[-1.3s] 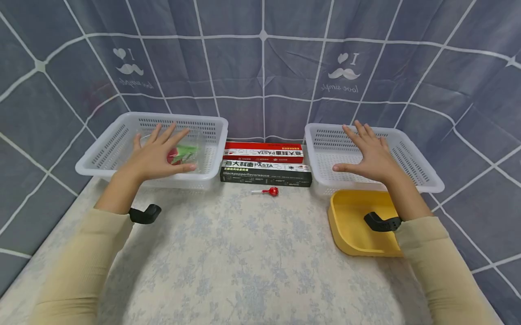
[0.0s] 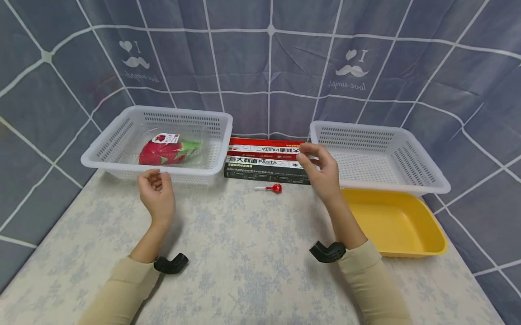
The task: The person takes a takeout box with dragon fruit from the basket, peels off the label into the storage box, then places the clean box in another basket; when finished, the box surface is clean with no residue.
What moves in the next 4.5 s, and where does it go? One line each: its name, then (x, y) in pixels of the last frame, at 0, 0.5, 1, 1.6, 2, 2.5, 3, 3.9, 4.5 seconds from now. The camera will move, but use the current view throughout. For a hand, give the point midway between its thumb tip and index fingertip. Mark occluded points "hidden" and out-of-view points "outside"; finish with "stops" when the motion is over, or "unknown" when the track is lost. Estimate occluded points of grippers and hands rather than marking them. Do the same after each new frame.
clear plastic box with dragon fruit: (170, 144) (170, 144) (170, 144) (170, 144) (170, 144) (170, 144) (166, 143) (167, 136) (165, 128)
white and red dragon fruit label: (165, 138) (165, 138) (165, 138) (165, 138) (165, 138) (165, 138) (162, 138) (163, 128) (166, 120)
right hand: (297, 152) (266, 152) (243, 146) (210, 134) (199, 131) (193, 132) (189, 140) (198, 131) (204, 126)

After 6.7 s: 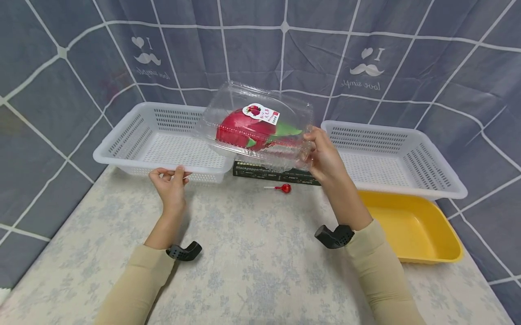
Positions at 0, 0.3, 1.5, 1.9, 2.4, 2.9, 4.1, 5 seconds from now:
clear plastic box with dragon fruit: (255, 127) (268, 137) (278, 186) (279, 200) (277, 212) (276, 217) stops
white and red dragon fruit label: (260, 113) (273, 124) (282, 174) (281, 190) (278, 203) (276, 208) stops
left hand: (169, 168) (169, 168) (170, 168) (169, 168) (169, 168) (170, 168) (169, 168) (179, 173)
right hand: (303, 132) (315, 142) (328, 187) (325, 204) (318, 214) (316, 217) (318, 215) (305, 211)

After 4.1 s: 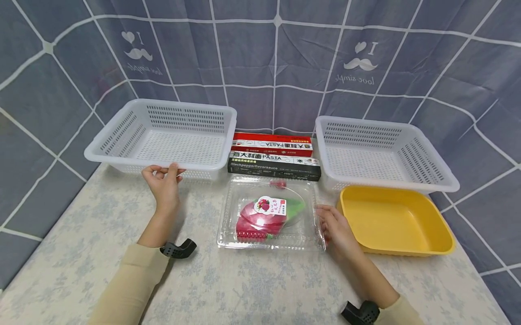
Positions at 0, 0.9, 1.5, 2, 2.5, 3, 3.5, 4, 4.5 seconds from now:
left hand: (162, 166) (172, 171) (218, 196) (225, 202) stops
right hand: (313, 210) (299, 207) (285, 204) (280, 207) (279, 208) (279, 201) (280, 199) (281, 197) (286, 193)

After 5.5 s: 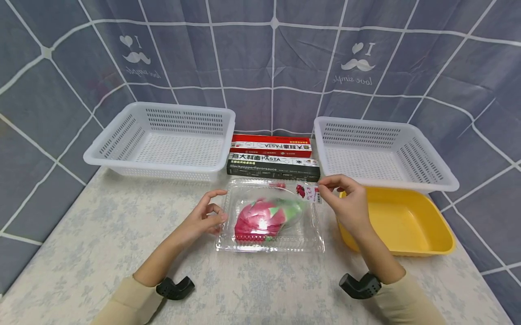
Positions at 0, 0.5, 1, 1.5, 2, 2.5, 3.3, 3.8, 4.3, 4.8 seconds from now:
white and red dragon fruit label: (308, 192) (323, 191) (346, 198) (360, 202) (364, 215) (362, 221) stops
right hand: (317, 185) (335, 184) (356, 189) (372, 193) (370, 202) (370, 209) (371, 217) (378, 212) (404, 194) (420, 183)

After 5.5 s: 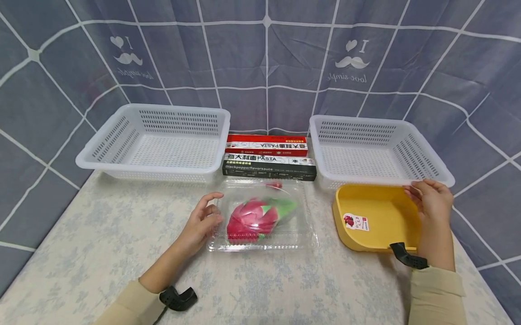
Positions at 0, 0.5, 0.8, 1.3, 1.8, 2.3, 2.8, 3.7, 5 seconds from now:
clear plastic box with dragon fruit: (262, 216) (256, 214) (260, 203) (270, 184) (282, 168) (300, 157) (316, 149) (361, 133) (369, 150)
left hand: (219, 208) (212, 206) (213, 194) (224, 171) (237, 154) (253, 142) (266, 133) (309, 118) (341, 127)

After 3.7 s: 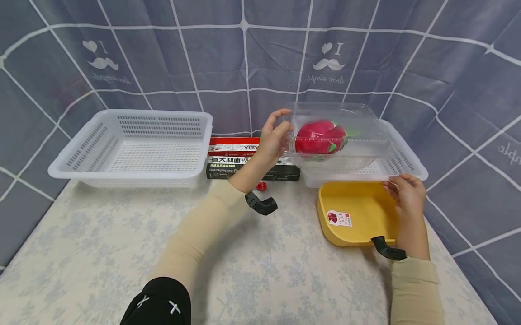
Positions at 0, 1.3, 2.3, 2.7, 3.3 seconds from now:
clear plastic box with dragon fruit: (338, 133) (348, 148) (351, 152) stops
left hand: (288, 119) (320, 127) (326, 135) (319, 144) unknown

